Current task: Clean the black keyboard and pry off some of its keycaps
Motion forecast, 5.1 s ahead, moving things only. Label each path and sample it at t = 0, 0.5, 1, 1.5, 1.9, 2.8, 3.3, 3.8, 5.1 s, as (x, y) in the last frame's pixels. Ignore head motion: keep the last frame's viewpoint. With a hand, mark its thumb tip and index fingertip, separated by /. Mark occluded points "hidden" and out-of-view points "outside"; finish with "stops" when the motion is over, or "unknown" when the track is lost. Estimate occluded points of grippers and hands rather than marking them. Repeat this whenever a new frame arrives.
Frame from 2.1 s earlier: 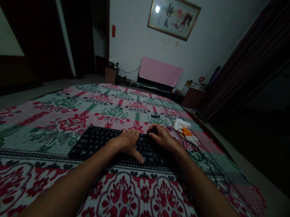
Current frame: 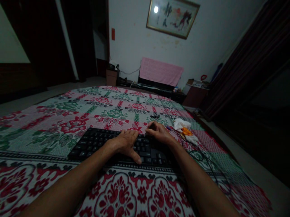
small dark prying tool: (151, 128) (157, 115) (154, 112) (154, 115) (154, 113) (151, 129) (147, 129) (144, 132) (153, 111)
black keycap: (146, 133) (152, 118) (151, 115) hidden hidden hidden hidden hidden hidden
black keycap: hidden hidden hidden hidden hidden hidden hidden (140, 135) (150, 114)
right hand: (146, 130)/(148, 127) (153, 116)/(155, 115) (152, 113)/(153, 111) (152, 116)/(152, 115) (152, 114)/(152, 113) (147, 132)/(148, 128) (143, 134)/(142, 131) (142, 135)/(141, 134) (150, 111)/(151, 110)

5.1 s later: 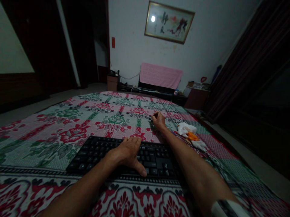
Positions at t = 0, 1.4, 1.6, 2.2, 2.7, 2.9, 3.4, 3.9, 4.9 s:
black keyboard: (128, 158) (128, 158) (129, 158) (132, 157) (143, 157) stops
small dark prying tool: (155, 116) (163, 131) (163, 134) (162, 134) (158, 136) (158, 136) (155, 136) (156, 133) (153, 115)
black keycap: hidden hidden hidden hidden hidden hidden hidden (151, 137) (150, 119)
left hand: (145, 174)/(142, 140) (145, 176)/(142, 138) (143, 176)/(141, 137) (132, 179)/(136, 139) (142, 179)/(141, 138) stops
right hand: (153, 116)/(153, 114) (160, 131)/(161, 129) (159, 135)/(159, 134) (159, 135)/(159, 133) (154, 137)/(154, 134) (153, 138)/(153, 135) (152, 140)/(151, 137) (152, 135)/(153, 133) (151, 116)/(151, 115)

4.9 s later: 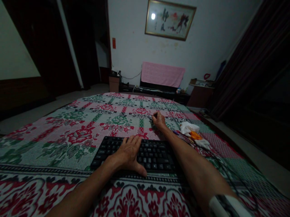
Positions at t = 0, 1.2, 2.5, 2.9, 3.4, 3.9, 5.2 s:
small dark prying tool: (155, 115) (156, 132) (149, 135) (148, 135) (152, 133) (148, 135) (158, 130)
right hand: (153, 116)/(154, 115) (152, 133)/(153, 130) (148, 139)/(146, 137) (146, 140)/(145, 139) (148, 135)/(149, 132) (147, 138)/(146, 137) (152, 133)/(154, 131)

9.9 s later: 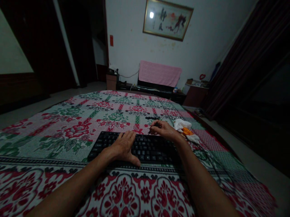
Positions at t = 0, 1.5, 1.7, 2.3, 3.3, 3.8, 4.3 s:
small dark prying tool: (155, 126) (153, 126) (152, 128) (151, 129) (151, 129) (152, 127) (152, 112)
black keycap: hidden hidden hidden hidden hidden (147, 132) (149, 115)
right hand: (151, 128)/(152, 127) (149, 129)/(149, 128) (148, 131)/(147, 131) (148, 134)/(147, 131) (146, 134)/(146, 131) (148, 130)/(149, 127) (149, 113)/(150, 112)

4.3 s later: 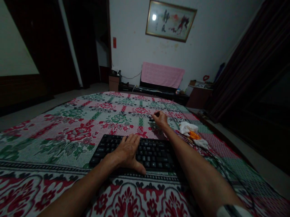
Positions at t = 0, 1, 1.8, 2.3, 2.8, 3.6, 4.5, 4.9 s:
small dark prying tool: (157, 115) (159, 116) (163, 120) (156, 118) (156, 118) (157, 118) (165, 112) (169, 119)
left hand: (146, 174)/(141, 137) (146, 175)/(140, 137) (141, 176)/(140, 138) (141, 175)/(139, 138) (141, 174)/(139, 138) (141, 175)/(139, 138) (141, 175)/(140, 138) (140, 171)/(140, 136)
right hand: (153, 115)/(154, 114) (155, 116)/(157, 114) (159, 122)/(160, 120) (152, 119)/(153, 118) (152, 118)/(153, 117) (153, 118)/(155, 117) (160, 113)/(162, 111) (163, 117)/(166, 117)

